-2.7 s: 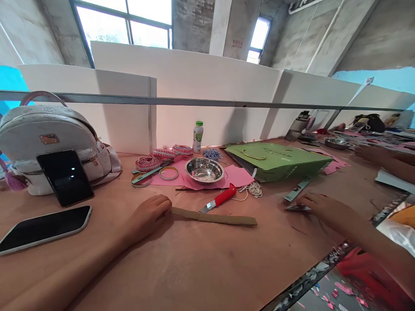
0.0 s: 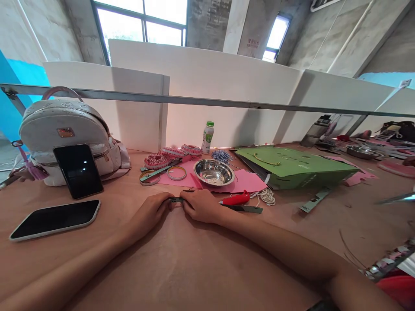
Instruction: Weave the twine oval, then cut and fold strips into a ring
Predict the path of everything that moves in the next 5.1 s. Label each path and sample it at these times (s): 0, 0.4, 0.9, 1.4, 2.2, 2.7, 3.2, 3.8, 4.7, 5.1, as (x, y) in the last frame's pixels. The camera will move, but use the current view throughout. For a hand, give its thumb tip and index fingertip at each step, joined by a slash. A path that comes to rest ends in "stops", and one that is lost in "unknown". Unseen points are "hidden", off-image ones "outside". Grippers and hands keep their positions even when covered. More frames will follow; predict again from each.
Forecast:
green printed paper strip with brown back: (217, 206) (219, 207) (220, 208) (220, 210) (222, 211) (225, 212) (225, 212) (214, 223) (201, 228) (200, 229)
red utility knife: (232, 200) (232, 200) (232, 200) (232, 200) (232, 200) (232, 200) (232, 200) (232, 200) (228, 205) (216, 196)
left hand: (170, 201)/(174, 207) (171, 205)/(171, 213) (172, 204)/(170, 212) (170, 208)/(170, 214) (170, 206)/(170, 213) (171, 209)/(172, 215) (168, 206)/(167, 214) (205, 226)/(207, 227) (199, 229)/(199, 233) (198, 227)/(198, 232)
right hand: (183, 203)/(183, 202) (179, 206)/(180, 207) (181, 207)/(181, 205) (180, 209)/(180, 206) (181, 207)/(178, 204) (180, 208)/(182, 209) (181, 207)/(182, 206) (223, 227)/(221, 229) (231, 210)/(228, 209) (217, 200)/(217, 199)

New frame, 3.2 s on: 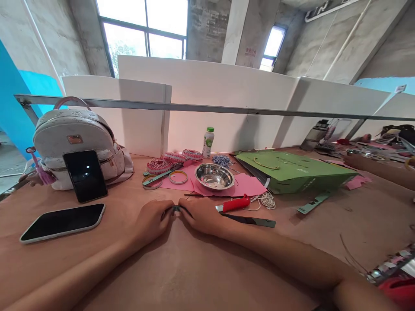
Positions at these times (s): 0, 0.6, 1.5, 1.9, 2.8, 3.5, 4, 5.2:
green printed paper strip with brown back: (226, 215) (215, 226) (202, 231) (202, 232) (195, 227) (192, 224) (190, 223) (187, 219)
red utility knife: (233, 205) (233, 205) (228, 208) (217, 199) (230, 203) stops
left hand: (171, 209)/(169, 217) (207, 229)/(209, 230) (201, 232)/(201, 236) (200, 230)/(200, 235) (198, 226)/(192, 233) (195, 224)/(192, 228) (192, 223)/(189, 227) (188, 219)/(185, 224)
right hand: (183, 210)/(184, 209) (224, 229)/(222, 232) (231, 213)/(229, 212) (218, 203)/(218, 202) (203, 228)/(204, 229) (203, 224)/(202, 224) (202, 222)/(202, 221) (194, 218)/(193, 217)

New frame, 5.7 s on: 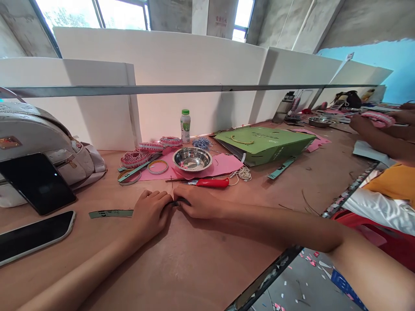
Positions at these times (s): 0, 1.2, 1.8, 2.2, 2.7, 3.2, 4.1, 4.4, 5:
green printed paper strip with brown back: (171, 204) (166, 200) (161, 202) (160, 204) (161, 209) (160, 208) (125, 217) (122, 220) (119, 221)

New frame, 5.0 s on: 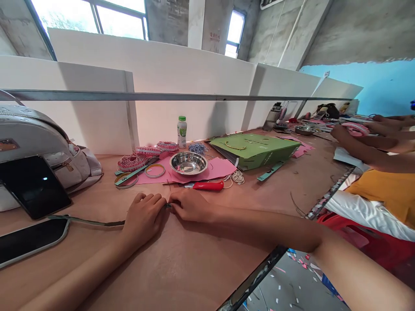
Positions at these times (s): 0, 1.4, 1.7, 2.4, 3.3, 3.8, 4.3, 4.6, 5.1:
green printed paper strip with brown back: (117, 224) hidden (197, 172) (196, 170) (181, 176) (170, 202) (169, 201) (172, 208) (177, 212)
right hand: (172, 205)/(170, 207) (169, 190)/(164, 193) (170, 189)/(166, 198) (176, 183)/(174, 187) (176, 180)/(168, 184) (175, 209)/(174, 217) (169, 204)/(172, 211) (168, 202)/(171, 216) (167, 201)/(173, 216)

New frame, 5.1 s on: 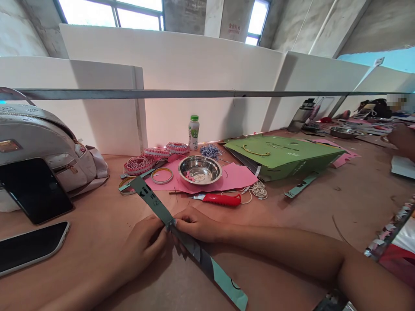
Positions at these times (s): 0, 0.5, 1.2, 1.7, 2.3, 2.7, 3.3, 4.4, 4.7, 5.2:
green printed paper strip with brown back: (181, 235) (181, 235) (184, 239) (188, 246) (183, 246) (191, 248) (189, 246) (187, 246) (185, 252) (186, 254)
left hand: (168, 227)/(171, 239) (168, 225)/(175, 241) (166, 224)/(168, 239) (174, 228)/(171, 251) (166, 221)/(172, 228) (171, 226)/(174, 241) (170, 223)/(175, 237) (166, 224)/(175, 224) (169, 223)/(174, 234) (167, 220)/(179, 218)
right hand: (169, 222)/(176, 240) (168, 223)/(170, 237) (170, 222)/(172, 235) (171, 231)/(183, 234) (172, 223)/(180, 233) (171, 229)/(174, 239) (173, 226)/(168, 238) (169, 221)/(165, 231) (168, 225)/(173, 235) (171, 224)/(178, 233)

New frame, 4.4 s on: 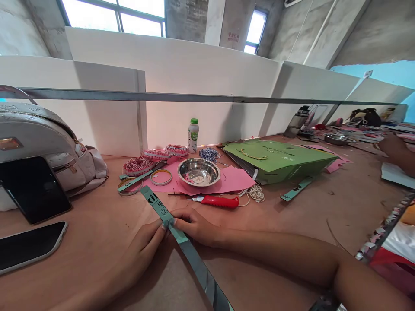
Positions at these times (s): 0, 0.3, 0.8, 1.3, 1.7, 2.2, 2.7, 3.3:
green printed paper strip with brown back: (186, 247) (184, 252) (185, 254) (177, 259) (180, 256) (178, 258) stops
left hand: (166, 225)/(174, 225) (169, 224)/(173, 234) (167, 221)/(178, 219) (168, 227)/(169, 237) (169, 220)/(179, 217) (172, 225)/(180, 226) (169, 227)/(174, 235) (169, 222)/(178, 223)
right hand: (169, 222)/(165, 231) (168, 225)/(173, 236) (171, 224)/(177, 233) (167, 228)/(170, 239) (167, 225)/(174, 237) (166, 224)/(167, 240) (170, 230)/(169, 241) (169, 222)/(165, 237)

